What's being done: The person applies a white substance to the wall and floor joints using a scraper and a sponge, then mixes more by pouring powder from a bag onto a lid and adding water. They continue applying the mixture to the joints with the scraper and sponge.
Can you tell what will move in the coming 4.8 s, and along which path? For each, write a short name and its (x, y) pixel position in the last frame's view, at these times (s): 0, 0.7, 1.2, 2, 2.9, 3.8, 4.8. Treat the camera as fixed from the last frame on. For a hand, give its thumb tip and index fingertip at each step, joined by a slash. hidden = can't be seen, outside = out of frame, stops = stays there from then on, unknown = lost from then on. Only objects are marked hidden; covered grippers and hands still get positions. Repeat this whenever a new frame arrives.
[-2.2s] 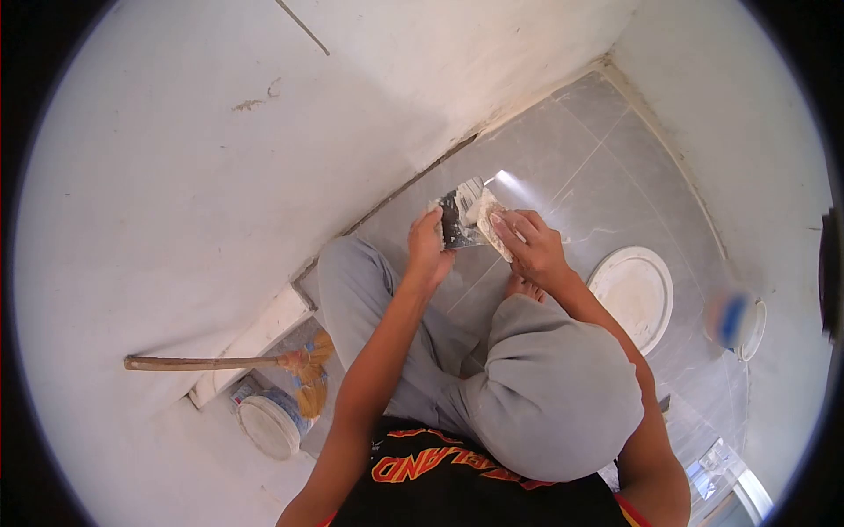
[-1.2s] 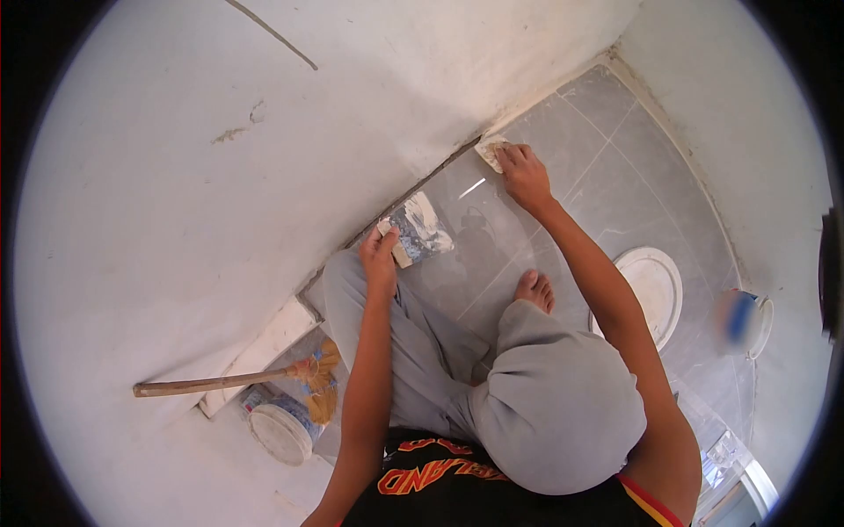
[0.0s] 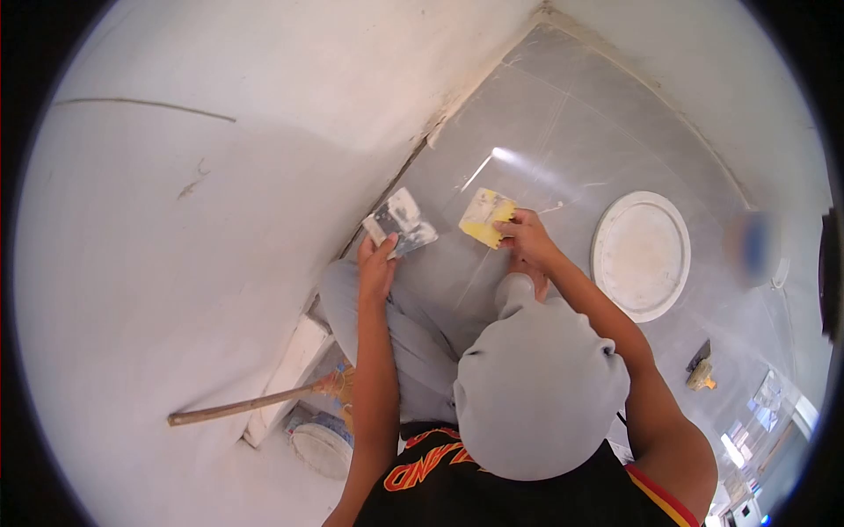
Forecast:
metal scraper blade: (401, 223) (429, 224) (422, 123) (424, 126) (411, 247) (409, 239) (404, 222)
yellow notched plastic spreader: (487, 217) (474, 234) (512, 187) (516, 197) (504, 193) (450, 175) (483, 225)
left hand: (393, 231)/(391, 218) (423, 233)/(422, 221) (417, 129)/(409, 128) (420, 135)/(412, 128) (396, 238)/(396, 236) (391, 234)/(395, 229) (392, 233)/(387, 221)
right hand: (495, 220)/(490, 219) (482, 233)/(476, 229) (520, 190)/(515, 186) (522, 201)/(517, 198) (507, 192)/(506, 192) (454, 176)/(455, 177) (491, 233)/(484, 218)

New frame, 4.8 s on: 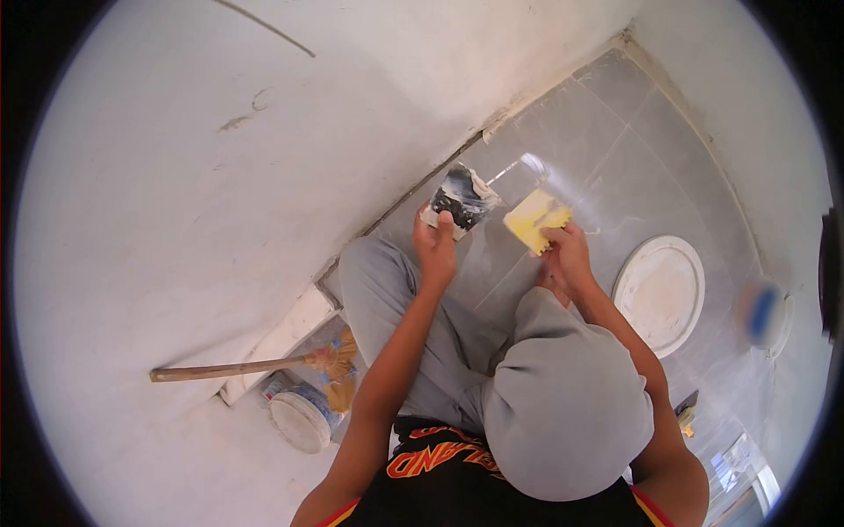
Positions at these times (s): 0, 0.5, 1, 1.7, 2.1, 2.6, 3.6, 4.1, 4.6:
metal scraper blade: (460, 200) (443, 215) (446, 212) (458, 196) (437, 208) (437, 207) (467, 225) (446, 223) (439, 217)
yellow notched plastic spreader: (537, 220) (503, 144) (497, 144) (513, 217) (498, 147) (507, 151) (508, 243) (613, 253) (509, 164)
left hand: (447, 209)/(442, 196) (435, 220)/(431, 209) (427, 208)/(430, 206) (442, 210)/(445, 200) (429, 213)/(424, 207) (428, 208)/(425, 207) (455, 221)/(465, 219) (431, 215)/(440, 213) (423, 211)/(431, 208)
right hand: (544, 229)/(539, 213) (520, 156)/(515, 137) (508, 163)/(509, 160) (524, 218)/(514, 212) (513, 163)/(508, 147) (511, 162)/(515, 158) (529, 262)/(511, 238) (617, 254)/(614, 252) (516, 162)/(514, 165)

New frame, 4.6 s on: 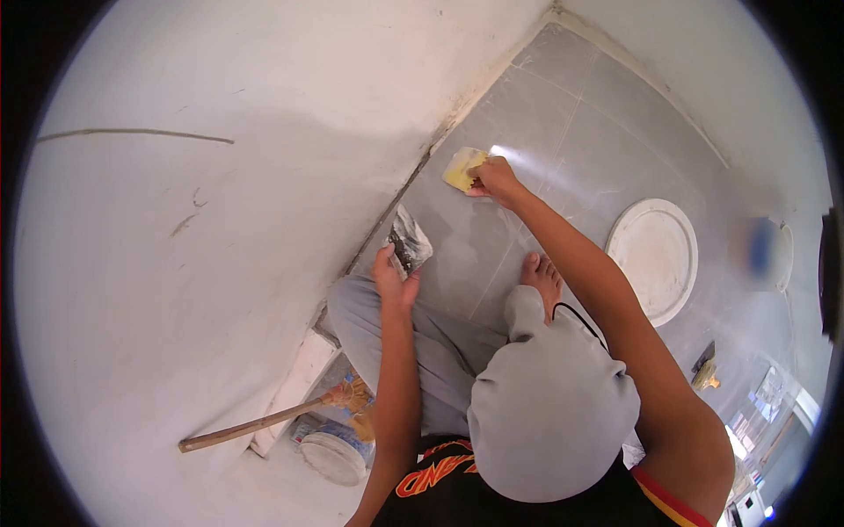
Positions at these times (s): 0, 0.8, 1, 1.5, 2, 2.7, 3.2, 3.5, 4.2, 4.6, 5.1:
metal scraper blade: (407, 242) (421, 221) (414, 222) (435, 244) (408, 248) (403, 247) (403, 249) (407, 256) (363, 296) (371, 290) (591, 264)
yellow notched plastic spreader: (466, 170) (503, 207) (497, 226) (477, 222) (447, 158) (450, 161) (549, 233) (611, 282) (441, 173) (430, 241) (660, 325)
left hand: (390, 241)/(397, 236) (395, 233)/(396, 220) (393, 239)/(385, 222) (426, 254)/(424, 238) (388, 248)/(388, 241) (385, 250)/(386, 245) (392, 250)/(398, 238) (409, 260)/(417, 242) (347, 295)/(353, 284) (359, 307)/(359, 283) (596, 276)/(587, 244)
right hand: (471, 166)/(470, 170) (510, 227)/(498, 208) (500, 235)/(492, 230) (480, 231)/(473, 225) (454, 178)/(451, 170) (452, 184)/(455, 179) (578, 253)/(577, 241) (630, 309)/(627, 296) (432, 189)/(436, 182) (461, 261)/(454, 251) (668, 339)/(673, 340)

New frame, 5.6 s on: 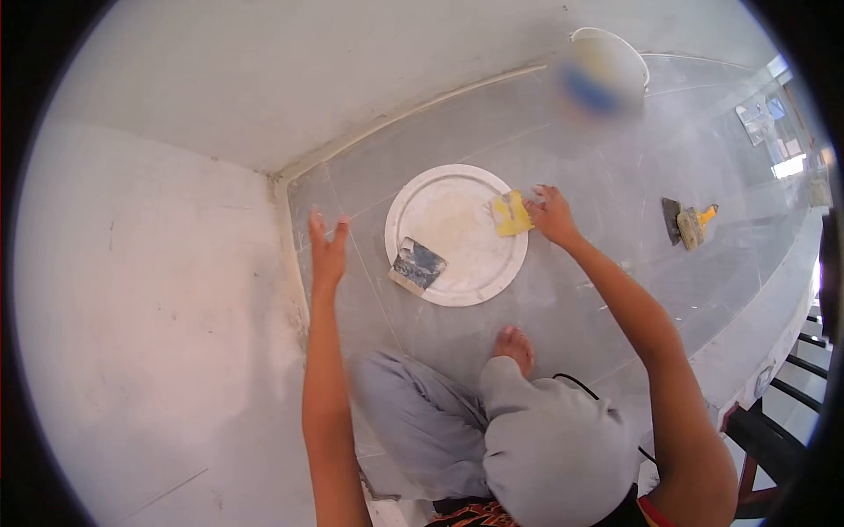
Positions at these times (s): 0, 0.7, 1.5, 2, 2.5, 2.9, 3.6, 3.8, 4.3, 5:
white plastic powder bag: (756, 121) (756, 121) (756, 121) (756, 121) (756, 121) (760, 139) (714, 144) (690, 145) (620, 190) (625, 208)
left hand: (344, 215)/(313, 207) (533, 146)/(534, 136) (726, 120)/(728, 116) (761, 121)/(764, 121) (758, 122)/(772, 120) (761, 125)/(760, 121) (719, 145)/(722, 143) (689, 149)/(693, 146) (638, 222)/(642, 204) (471, 302)/(466, 293)
right hand: (528, 195)/(539, 184) (714, 245)/(714, 247) (713, 244)/(720, 249) (714, 246)/(719, 251) (710, 249)/(716, 256) (712, 247)/(717, 255) (711, 245)/(717, 254) (705, 237)/(711, 247) (719, 237)/(722, 238) (665, 228)/(676, 215)

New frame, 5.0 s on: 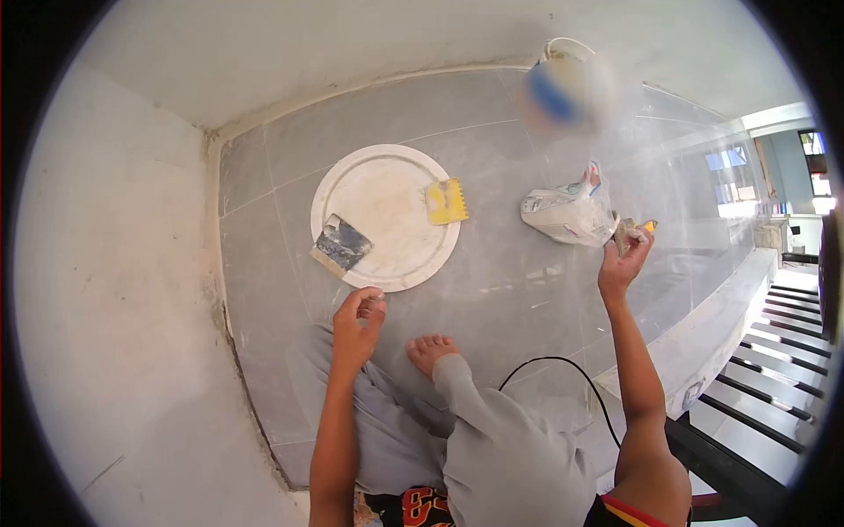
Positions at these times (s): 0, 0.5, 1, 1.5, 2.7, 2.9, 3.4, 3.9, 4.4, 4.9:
white plastic powder bag: (571, 213) (563, 210) (533, 234) (472, 257) (433, 245) (433, 241) (428, 239) (433, 236) (426, 246) (429, 251)
left hand: (383, 302)/(378, 291) (380, 316)/(376, 302) (419, 319)/(407, 288) (445, 326)/(422, 256) (432, 294)/(435, 258) (436, 299)/(430, 260) (440, 298)/(440, 264) (436, 301)/(436, 264) (433, 296)/(437, 262) (438, 304)/(442, 265)
right hand: (612, 240)/(629, 229) (588, 221)/(591, 211) (576, 237)/(576, 226) (510, 250)/(506, 237) (432, 203)/(442, 198) (424, 207)/(431, 199) (421, 207)/(433, 192) (431, 205)/(441, 197) (422, 203)/(436, 202) (424, 212)/(438, 212)

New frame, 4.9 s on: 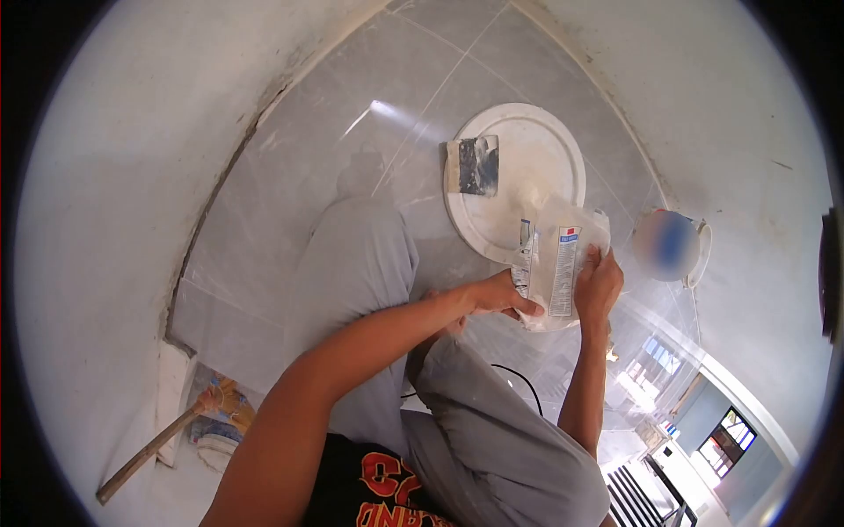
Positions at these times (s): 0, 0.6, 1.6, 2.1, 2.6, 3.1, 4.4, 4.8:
white plastic powder bag: (559, 263) (562, 263) (568, 261) (578, 257) (583, 256) (580, 260) (583, 267) (577, 266)
left hand: (542, 312)/(552, 279) (544, 307)/(554, 276) (551, 309)/(562, 277) (556, 303)/(566, 276) (561, 297)/(570, 271) (562, 308)/(571, 282) (561, 320)/(574, 285) (530, 315)/(544, 254)
right hand: (593, 243)/(593, 249) (599, 239)/(599, 244) (605, 242)/(607, 246) (616, 241)/(617, 245) (618, 239)/(621, 243) (615, 245)/(616, 250) (623, 257)/(622, 252) (606, 295)/(616, 280)

